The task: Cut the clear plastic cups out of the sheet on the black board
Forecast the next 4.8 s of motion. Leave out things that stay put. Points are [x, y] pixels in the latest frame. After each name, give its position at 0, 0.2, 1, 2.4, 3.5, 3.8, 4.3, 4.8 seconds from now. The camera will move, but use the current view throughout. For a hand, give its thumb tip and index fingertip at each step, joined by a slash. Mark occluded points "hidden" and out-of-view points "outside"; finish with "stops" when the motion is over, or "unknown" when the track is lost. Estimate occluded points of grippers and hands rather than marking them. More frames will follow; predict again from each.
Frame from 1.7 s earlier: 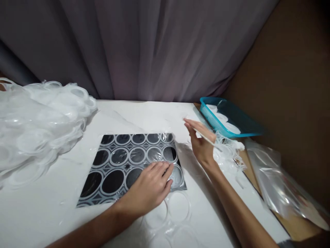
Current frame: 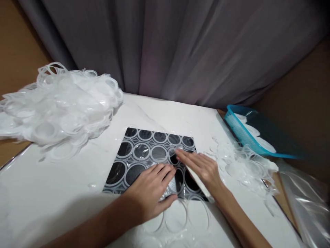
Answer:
white pen-style craft knife: [211, 144] [214, 143] [180, 147] [179, 141] [158, 174] [159, 160] [154, 133] [138, 139]
clear plastic disc: [176, 150] [195, 121] hidden hidden hidden hidden hidden hidden
clear plastic disc: [159, 153] [159, 153] [159, 153] [155, 134] hidden hidden hidden hidden
clear plastic disc: [142, 151] [142, 151] [142, 151] [142, 151] [142, 151] [140, 145] [129, 135] hidden
left hand: [176, 195]/[177, 169] [176, 196]/[178, 169] [152, 183]/[157, 165] [154, 190]/[160, 171] [139, 179]/[140, 166] [142, 182]/[142, 166] [147, 184]/[138, 161] [149, 187]/[123, 160]
right hand: [186, 161]/[177, 150] [198, 133]/[194, 124] [164, 156]/[163, 147] [161, 138]/[159, 131] [146, 166]/[136, 161] [149, 151]/[141, 144] [135, 134]/[135, 132] [122, 150]/[133, 159]

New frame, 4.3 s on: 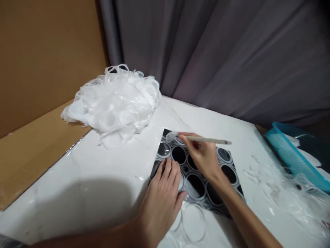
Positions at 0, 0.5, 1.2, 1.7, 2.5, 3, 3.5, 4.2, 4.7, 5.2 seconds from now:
white pen-style craft knife: [205, 140] [185, 143] [175, 169] [310, 177] [265, 208] [239, 226] outside [273, 164] [266, 163] [266, 163]
clear plastic sheet of round cups: [195, 189] [195, 189] [195, 189] [195, 189] [193, 190] [194, 195] [195, 199] [196, 194] stops
clear plastic disc: [163, 149] [163, 149] [166, 140] [262, 151] hidden hidden hidden hidden hidden hidden
clear plastic disc: hidden hidden hidden hidden [247, 206] [244, 208] [242, 210] [235, 160] stops
left hand: [188, 189]/[180, 164] [186, 192]/[165, 160] [183, 192]/[165, 163] [176, 191]/[165, 164] [199, 199]/[213, 176] [195, 204]/[217, 194] [189, 210]/[215, 205] [235, 188]/[234, 166] [235, 188]/[236, 172] [234, 187]/[234, 171]
right hand: [184, 137]/[181, 135] [169, 150]/[177, 160] [174, 152]/[165, 144] [276, 156]/[275, 151] [308, 219]/[309, 194] [253, 228]/[234, 197] outside/[243, 224] [284, 154]/[247, 160] [255, 162]/[245, 163] [252, 163]/[245, 163]

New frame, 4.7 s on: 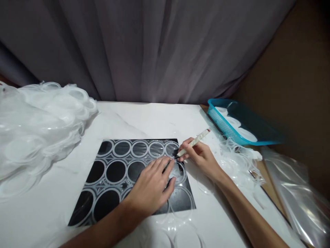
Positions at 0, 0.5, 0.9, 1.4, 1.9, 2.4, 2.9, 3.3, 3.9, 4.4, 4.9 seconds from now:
white pen-style craft knife: [193, 143] [192, 143] [195, 137] [199, 129] [174, 140] [168, 158] [175, 123] [162, 138] [157, 140] [157, 142] [147, 166]
clear plastic disc: [172, 149] [172, 149] [172, 149] [178, 121] hidden hidden hidden hidden hidden hidden hidden
clear plastic disc: [156, 149] [156, 149] [156, 149] [156, 149] [156, 149] [155, 149] [166, 104] hidden hidden hidden hidden
left hand: [174, 177]/[175, 160] [174, 177]/[174, 160] [174, 178]/[174, 161] [172, 183]/[172, 161] [160, 180]/[157, 159] [159, 180]/[157, 162] [160, 182]/[158, 160] [147, 177]/[146, 158] [141, 182]/[140, 161] stops
right hand: [184, 146]/[181, 149] [181, 148]/[180, 149] [182, 166]/[170, 157] [182, 124]/[181, 118] [161, 148]/[160, 137] [161, 161]/[153, 157] [166, 117]/[162, 109] [146, 145]/[146, 137] [141, 149]/[141, 149] [141, 151]/[141, 155] [146, 156]/[135, 146]

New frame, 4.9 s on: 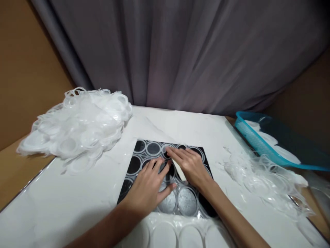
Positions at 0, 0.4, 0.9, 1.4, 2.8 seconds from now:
white pen-style craft knife: [178, 168] [194, 133] [172, 140] [170, 142] [156, 139]
clear plastic disc: [167, 148] [169, 123] hidden hidden hidden
left hand: [174, 183]/[171, 164] [172, 186]/[170, 163] [161, 173]/[155, 158] [160, 173]/[157, 160] [162, 176]/[143, 157]
right hand: [177, 159]/[167, 149] [178, 127]/[173, 120] [158, 146]/[159, 141] [156, 151]/[155, 148] [142, 147]/[142, 148]

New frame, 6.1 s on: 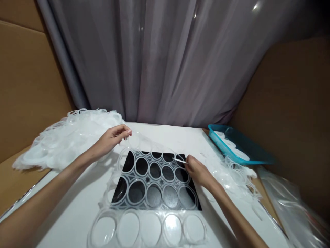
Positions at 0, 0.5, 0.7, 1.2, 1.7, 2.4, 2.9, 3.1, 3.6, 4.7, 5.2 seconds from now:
white pen-style craft knife: [180, 161] [191, 125] [188, 121] [187, 128] [224, 199] [227, 217] [231, 219] [228, 216] [205, 213] [201, 226] [197, 201]
clear plastic sheet of round cups: [154, 193] [153, 165] [155, 158] stops
left hand: [131, 130]/[130, 135] [131, 115]/[130, 117] [132, 113]/[130, 115] [140, 126]/[138, 126] [190, 225]/[191, 202] [190, 220]/[192, 202] [189, 228]/[192, 207] [178, 233]/[181, 211] [174, 224]/[175, 201] [174, 229]/[175, 203] [171, 229]/[174, 202]
right hand: [186, 163]/[188, 164] [193, 129]/[189, 126] [191, 123]/[188, 123] [189, 133]/[187, 136] [214, 188]/[202, 196] [206, 212]/[199, 206] [208, 210]/[197, 200] [199, 198]/[193, 190] [187, 208]/[180, 202] [185, 203]/[171, 189] [180, 195]/[170, 188]

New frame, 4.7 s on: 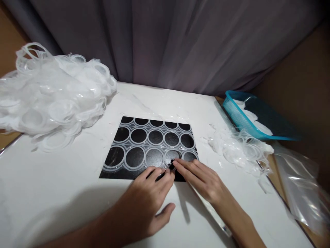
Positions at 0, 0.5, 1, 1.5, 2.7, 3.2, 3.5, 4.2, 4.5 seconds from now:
white pen-style craft knife: [209, 206] [206, 180] [200, 174] [188, 180] [179, 154] [182, 156] [167, 168] [162, 181] [163, 180]
left hand: [173, 200]/[177, 176] [169, 200]/[175, 175] [149, 196]/[155, 177] [150, 193]/[154, 173] [149, 196]/[154, 177] [133, 193]/[140, 174] [128, 195]/[134, 174] [131, 197]/[132, 174] [132, 196]/[133, 173]
right hand: [188, 178]/[174, 163] [183, 169]/[172, 162] [174, 171]/[167, 169] [165, 177]/[156, 174] [159, 151]/[147, 144] [161, 167]/[154, 166] [145, 170]/[134, 165] [141, 175]/[127, 171] [142, 176]/[129, 172]

